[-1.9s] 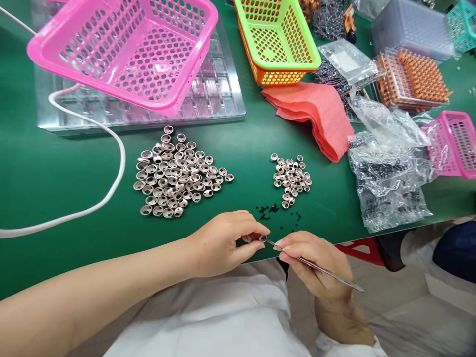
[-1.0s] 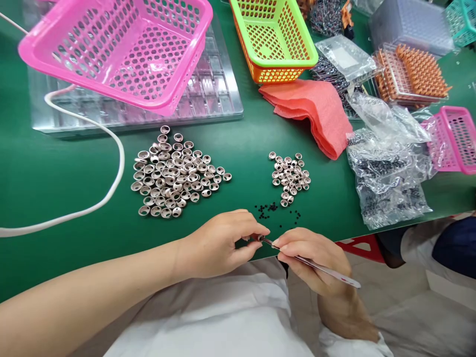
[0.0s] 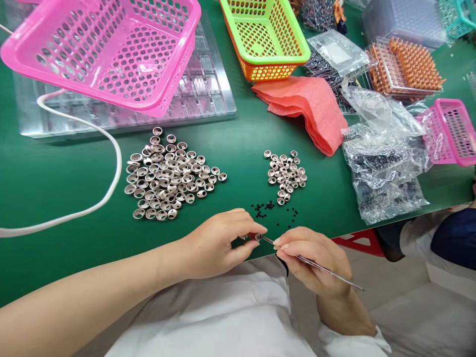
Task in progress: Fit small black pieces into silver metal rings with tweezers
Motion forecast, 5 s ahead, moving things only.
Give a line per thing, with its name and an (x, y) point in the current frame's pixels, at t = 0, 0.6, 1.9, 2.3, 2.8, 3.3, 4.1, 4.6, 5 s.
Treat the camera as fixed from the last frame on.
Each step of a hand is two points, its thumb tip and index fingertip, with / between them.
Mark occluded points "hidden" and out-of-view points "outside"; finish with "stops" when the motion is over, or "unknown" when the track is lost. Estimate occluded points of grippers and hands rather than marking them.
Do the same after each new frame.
metal tweezers: (312, 263) (307, 274) (304, 278) (307, 280) (305, 283) (286, 276) (284, 283) stops
silver metal ring: (258, 236) (258, 236) (258, 235) (259, 235) (262, 242) (263, 249) stops
left hand: (256, 240)/(269, 235) (259, 240)/(264, 237) (258, 239)/(265, 234) (258, 239)/(264, 234) (262, 247)/(271, 241) (263, 251)/(271, 251) stops
right hand: (284, 255)/(283, 253) (280, 259)/(276, 257) (279, 258)/(274, 258) (282, 259)/(277, 259) (285, 254)/(274, 249) (276, 261)/(263, 255) (279, 268)/(260, 261) (278, 271)/(259, 261) (275, 262)/(260, 261)

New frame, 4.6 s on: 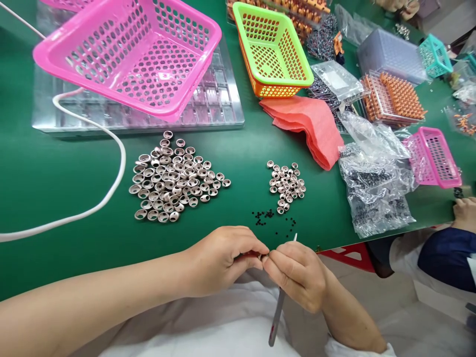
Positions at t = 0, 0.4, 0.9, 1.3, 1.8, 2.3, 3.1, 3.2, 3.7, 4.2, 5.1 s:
metal tweezers: (283, 292) (281, 290) (304, 293) (287, 289) (283, 292) (284, 291) (317, 284) (317, 284) (288, 289) (286, 296) (281, 295)
right hand: (277, 280)/(259, 269) (274, 271)/(259, 269) (280, 262)/(276, 263) (275, 269)/(265, 264) (278, 273)/(262, 266) (277, 272)/(259, 269) (288, 256)/(289, 256) (287, 257)/(288, 257) (277, 269)/(266, 263) (282, 282)/(264, 270) (276, 288)/(259, 278)

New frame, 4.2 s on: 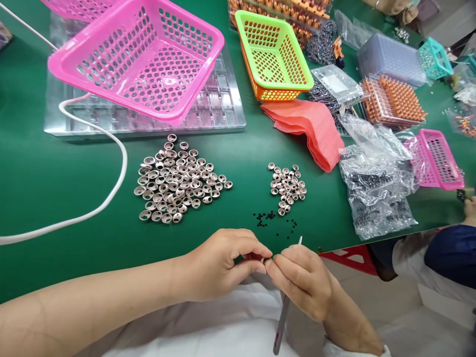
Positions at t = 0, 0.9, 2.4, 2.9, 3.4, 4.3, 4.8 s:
metal tweezers: (287, 297) (282, 296) (299, 291) (291, 291) (286, 296) (299, 273) (300, 276)
silver metal ring: (265, 261) (263, 262) (266, 258) (265, 259) (265, 261) (263, 245) (263, 247)
left hand: (263, 263)/(273, 262) (259, 265)/(270, 266) (269, 268)/(272, 259) (268, 268)/(271, 261) (264, 267)/(271, 266) (273, 244)/(259, 251) (272, 245)/(258, 254)
right hand: (283, 283)/(266, 271) (278, 289)/(261, 279) (278, 264)/(273, 260) (278, 270)/(267, 265) (278, 276)/(263, 271) (271, 251)/(270, 245) (271, 251)/(271, 248)

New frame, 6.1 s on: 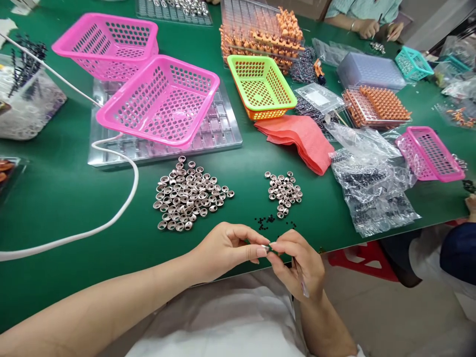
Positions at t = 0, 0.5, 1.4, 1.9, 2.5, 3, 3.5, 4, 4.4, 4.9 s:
metal tweezers: (300, 271) (290, 286) (288, 296) (287, 294) (287, 292) (289, 279) (333, 260) (351, 255) (354, 255) (329, 237)
silver metal ring: (266, 248) (266, 257) (266, 264) (266, 266) (264, 260) (256, 238) hidden hidden hidden hidden
left hand: (270, 253)/(269, 249) (266, 263)/(276, 255) (264, 264)/(275, 267) (263, 266)/(274, 270) (264, 260)/(272, 264) (254, 238)/(259, 236) (213, 187)/(214, 178) (278, 221)/(275, 213) (277, 218)/(278, 216) (266, 233)/(270, 231)
right hand: (271, 253)/(272, 249) (275, 267)/(269, 265) (285, 286)/(266, 276) unknown

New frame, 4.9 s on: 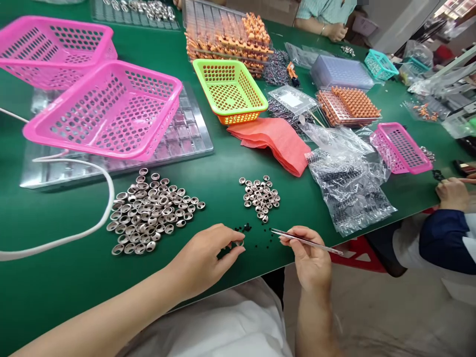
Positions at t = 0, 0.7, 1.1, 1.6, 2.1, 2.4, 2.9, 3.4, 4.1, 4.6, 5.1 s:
metal tweezers: (307, 242) (305, 247) (304, 249) (305, 248) (301, 258) (307, 262) (295, 271) (288, 272) (287, 268) (288, 268) (290, 278)
silver metal ring: (240, 243) (238, 242) (237, 243) (238, 242) (239, 242) (241, 244) (242, 247) stops
small black piece: hidden hidden hidden hidden (272, 230) (269, 233) (249, 248) (241, 252) (245, 251) (243, 256) (244, 249)
left hand: (240, 246)/(245, 242) (237, 244)/(241, 241) (237, 245)/(239, 243) (237, 247)/(239, 244) (237, 245)/(240, 242) (239, 248)/(242, 245) (242, 252)/(246, 248) (244, 256)/(241, 255) (247, 262)/(250, 248) (247, 264)/(251, 250) (246, 257)/(248, 250)
right hand: (294, 240)/(293, 234) (287, 242)/(290, 237) (286, 242)/(288, 238) (286, 242)/(289, 237) (282, 247)/(285, 244) (285, 251)/(290, 249) (271, 262)/(276, 262) (265, 266)/(269, 264) (263, 261)/(266, 262) (263, 265)/(264, 264) (265, 269)/(268, 267)

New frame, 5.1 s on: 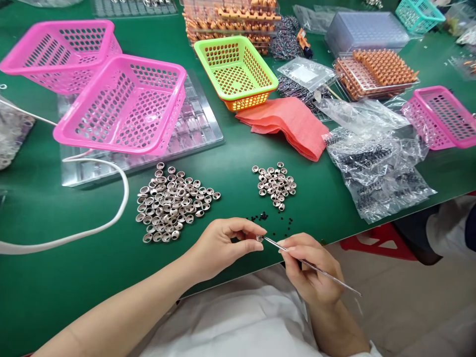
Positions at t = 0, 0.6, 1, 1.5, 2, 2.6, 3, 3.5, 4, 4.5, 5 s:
metal tweezers: (312, 266) (306, 266) (305, 267) (306, 271) (299, 274) (291, 277) (289, 280) (291, 288) (289, 284) (285, 266) (341, 256)
silver metal ring: (260, 238) (260, 237) (260, 236) (261, 236) (262, 237) (264, 251) (266, 256) (267, 259) (267, 257) (258, 245) hidden
small black piece: (262, 237) (260, 235) (260, 236) (261, 235) (262, 238) (265, 251) hidden hidden hidden hidden hidden
left hand: (264, 245)/(265, 237) (263, 243)/(262, 237) (262, 242)/(262, 235) (262, 241)/(263, 236) (264, 243)/(266, 238) (265, 253)/(270, 252) (266, 257)/(273, 255) (267, 260)/(273, 261) (264, 256)/(273, 260) (255, 244)/(261, 246) (194, 192)/(199, 181)

